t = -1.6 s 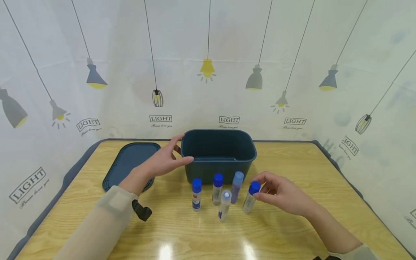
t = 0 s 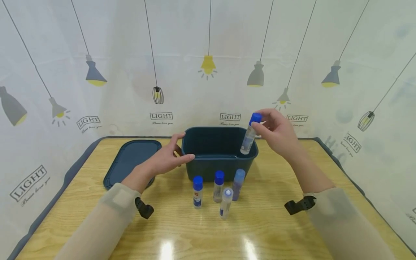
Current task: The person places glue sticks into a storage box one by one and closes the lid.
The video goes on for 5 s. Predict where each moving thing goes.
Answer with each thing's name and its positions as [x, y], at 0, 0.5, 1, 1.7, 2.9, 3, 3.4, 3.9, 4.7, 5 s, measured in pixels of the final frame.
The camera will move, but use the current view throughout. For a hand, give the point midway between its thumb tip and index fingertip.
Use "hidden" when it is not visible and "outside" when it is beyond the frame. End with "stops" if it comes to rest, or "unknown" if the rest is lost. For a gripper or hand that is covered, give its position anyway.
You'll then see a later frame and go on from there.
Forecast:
clear glue stick with blue cap: [250, 134] [226, 141] [216, 143] [210, 145] [204, 147] stops
right hand: [251, 120] [227, 130] [217, 133] [211, 135] [205, 140] [205, 140] [205, 137] [230, 133] [244, 173] [240, 174]

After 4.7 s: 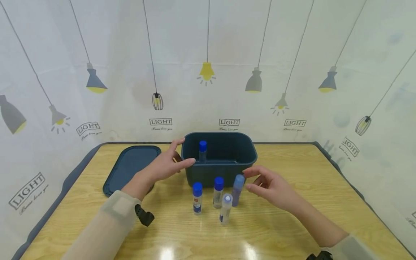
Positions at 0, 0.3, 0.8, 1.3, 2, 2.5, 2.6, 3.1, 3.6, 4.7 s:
purple glue stick with light blue cap: [237, 190] [237, 190] [237, 190] [253, 180] [261, 143] [244, 136] [239, 136] [219, 146] [217, 151] [217, 151]
right hand: [244, 178] [239, 179] [239, 180] [255, 167] [265, 131] [246, 124] [240, 124] [219, 136] [217, 143] [217, 143]

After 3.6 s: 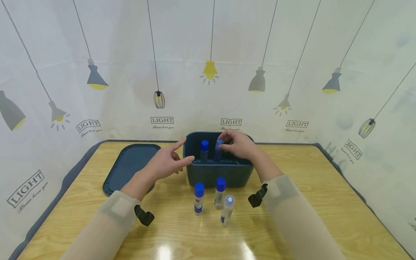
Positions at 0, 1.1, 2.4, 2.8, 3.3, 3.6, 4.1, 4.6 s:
right hand: [219, 143] [219, 143] [218, 143] [222, 132] [232, 140] [237, 163] [231, 194] [227, 199]

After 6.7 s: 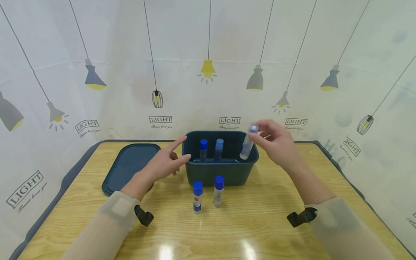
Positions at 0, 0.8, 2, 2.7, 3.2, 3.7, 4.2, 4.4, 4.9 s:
clear glue stick with white cap: [248, 142] [236, 146] [235, 151] stops
right hand: [249, 131] [236, 136] [234, 143] [234, 141] [235, 138] [243, 130] [245, 142] [243, 155] [228, 175]

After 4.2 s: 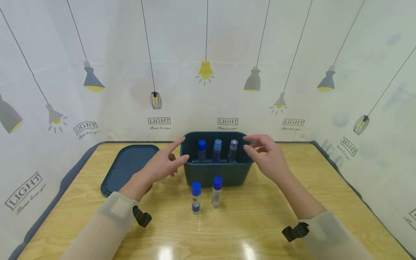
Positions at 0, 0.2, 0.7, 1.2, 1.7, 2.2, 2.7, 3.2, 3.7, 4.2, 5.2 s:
clear glue stick with blue cap: [216, 192] [216, 192] [216, 192] [217, 192] [217, 192] [224, 182] [227, 151] [225, 141] [218, 148] [207, 152] [204, 157]
right hand: [243, 142] [241, 155] [226, 175] [216, 180] [216, 181] [224, 170] [235, 145] [231, 136] [221, 139] [205, 146] [203, 153]

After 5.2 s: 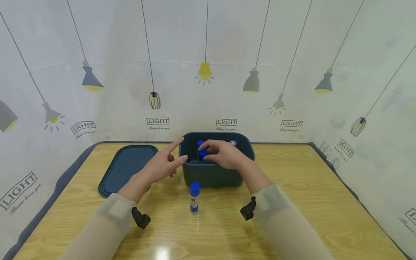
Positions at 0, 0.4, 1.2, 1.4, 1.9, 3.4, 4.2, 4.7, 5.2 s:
blue-capped glue stick with red and blue label: [194, 198] [194, 198] [194, 198] [194, 198] [194, 198] [196, 199] [222, 162] [230, 141] [228, 147]
right hand: [202, 153] [202, 152] [202, 151] [202, 150] [208, 140] [197, 188] [225, 150] [234, 129] [228, 135]

